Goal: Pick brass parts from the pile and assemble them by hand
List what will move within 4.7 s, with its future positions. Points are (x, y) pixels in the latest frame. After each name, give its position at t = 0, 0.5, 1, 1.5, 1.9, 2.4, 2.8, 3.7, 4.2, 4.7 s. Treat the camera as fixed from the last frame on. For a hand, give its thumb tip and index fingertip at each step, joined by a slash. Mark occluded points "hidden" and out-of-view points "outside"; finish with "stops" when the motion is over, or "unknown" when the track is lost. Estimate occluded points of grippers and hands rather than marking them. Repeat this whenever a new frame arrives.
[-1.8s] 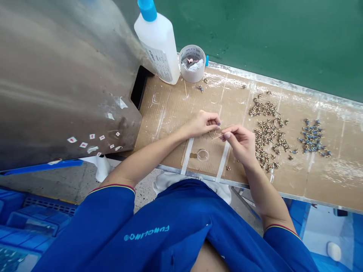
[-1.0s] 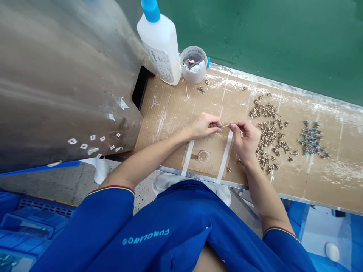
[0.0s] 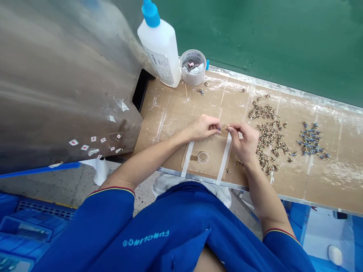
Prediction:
thin wooden toothpick: (224, 128) (224, 129) (208, 158) hidden hidden hidden hidden hidden hidden hidden
small brass fitting: (229, 171) (229, 171) (229, 171) (229, 171) (228, 169) (229, 120) (221, 124) (218, 130) (221, 126) (222, 128)
right hand: (228, 127)/(226, 131) (228, 127)/(225, 131) (208, 158)/(205, 162) (234, 166)/(232, 167) (230, 169)/(228, 173) (228, 118)/(230, 120) (219, 124)/(221, 126) (215, 131)/(220, 134) (219, 126)/(220, 129) (218, 128)/(222, 132)

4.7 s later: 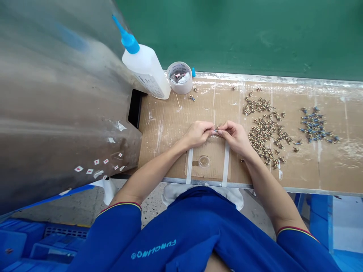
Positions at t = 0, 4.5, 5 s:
right hand: (214, 130)/(219, 133) (230, 118)/(230, 100) (232, 122)/(234, 105)

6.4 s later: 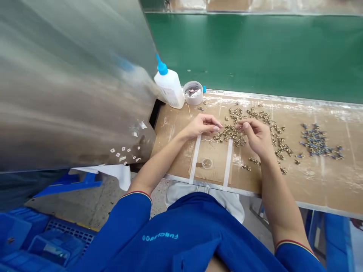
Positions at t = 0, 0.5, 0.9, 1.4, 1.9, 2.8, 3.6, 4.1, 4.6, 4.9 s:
thin wooden toothpick: (236, 125) (209, 160) (205, 161) (206, 161) (223, 138) (223, 136) (222, 136) (208, 161) hidden hidden
small blue part: (220, 127) (217, 136) (217, 134) (218, 135) (220, 139) (220, 140) (219, 140) (219, 139) (218, 140) (213, 133)
left hand: (222, 132)/(219, 129) (222, 140)/(215, 135) (222, 137)/(216, 135) (223, 139)/(217, 137) (221, 142)/(219, 141) (220, 143)/(219, 142) (219, 142)/(218, 142) (218, 141)/(217, 141) (218, 142)/(217, 140) (218, 137)/(211, 134)
right hand: (242, 124)/(236, 127) (207, 161)/(206, 161) (206, 158)/(205, 162) (207, 158)/(207, 164) (226, 132)/(226, 137) (224, 132)/(225, 137) (223, 135)/(222, 139) (209, 160)/(208, 165) (225, 137)/(224, 140) (219, 142)/(219, 143)

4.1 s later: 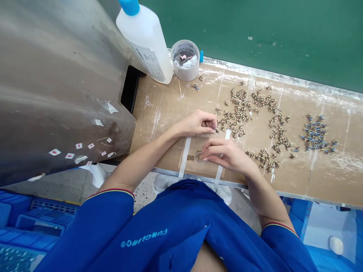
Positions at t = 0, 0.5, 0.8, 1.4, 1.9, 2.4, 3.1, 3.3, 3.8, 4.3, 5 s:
small blue part: (215, 130) (215, 131) (209, 122) (211, 123) (212, 120) (212, 120) (217, 122) (217, 122) (217, 123) (216, 125) (215, 128)
small brass fitting: hidden hidden hidden hidden hidden (211, 130) (221, 121) (220, 121) (220, 122) (217, 124) (217, 127)
left hand: (215, 133)/(212, 132) (215, 134)/(213, 131) (215, 128)/(206, 123) (213, 127)/(209, 123) (212, 124)/(209, 121) (212, 124)/(209, 121) (215, 124)/(214, 126) (215, 124)/(214, 126) (215, 125)/(213, 127) (216, 126)/(211, 129) (215, 129)/(210, 133)
right hand: (203, 158)/(201, 162) (223, 129)/(221, 131) (214, 132)/(214, 133) (215, 133)/(214, 135) (212, 133)/(214, 131) (212, 131)/(211, 133) (221, 120)/(221, 120) (218, 121)/(219, 121) (217, 123)/(218, 124) (215, 126)/(217, 128) (217, 130)/(217, 132)

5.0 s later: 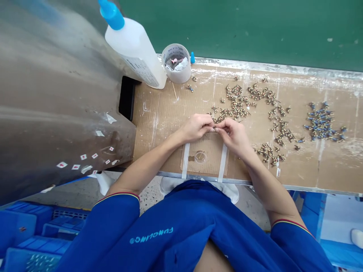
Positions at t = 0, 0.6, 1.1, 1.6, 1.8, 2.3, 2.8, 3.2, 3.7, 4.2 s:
left hand: (213, 128)/(208, 132) (216, 124)/(213, 126) (215, 127)/(208, 132) (215, 128)/(209, 132) (216, 126)/(212, 130) (214, 127)/(210, 132) (214, 127)/(208, 132) (218, 124)/(212, 128) (215, 125)/(210, 130) (213, 125)/(209, 131)
right hand: (215, 129)/(215, 131) (215, 121)/(216, 122) (212, 126)/(215, 128) (213, 126)/(217, 129) (214, 124)/(217, 126) (213, 126)/(217, 130) (214, 127)/(217, 130) (215, 121)/(217, 124) (214, 124)/(217, 127) (212, 125)/(216, 128)

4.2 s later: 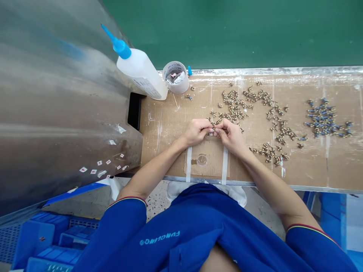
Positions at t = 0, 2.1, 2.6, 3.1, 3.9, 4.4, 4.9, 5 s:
thin wooden toothpick: hidden (257, 105) (252, 108) (252, 110) (245, 110) (210, 153) (201, 158) (200, 159)
small blue part: hidden hidden hidden hidden (202, 116) (211, 126) (212, 129) (213, 129)
right hand: (211, 128)/(216, 131) (258, 100)/(256, 101) (255, 103)/(253, 104) (256, 107)/(255, 105) (246, 108)/(246, 109) (209, 155)/(210, 152) (201, 159)/(200, 161) (202, 158)/(201, 162)

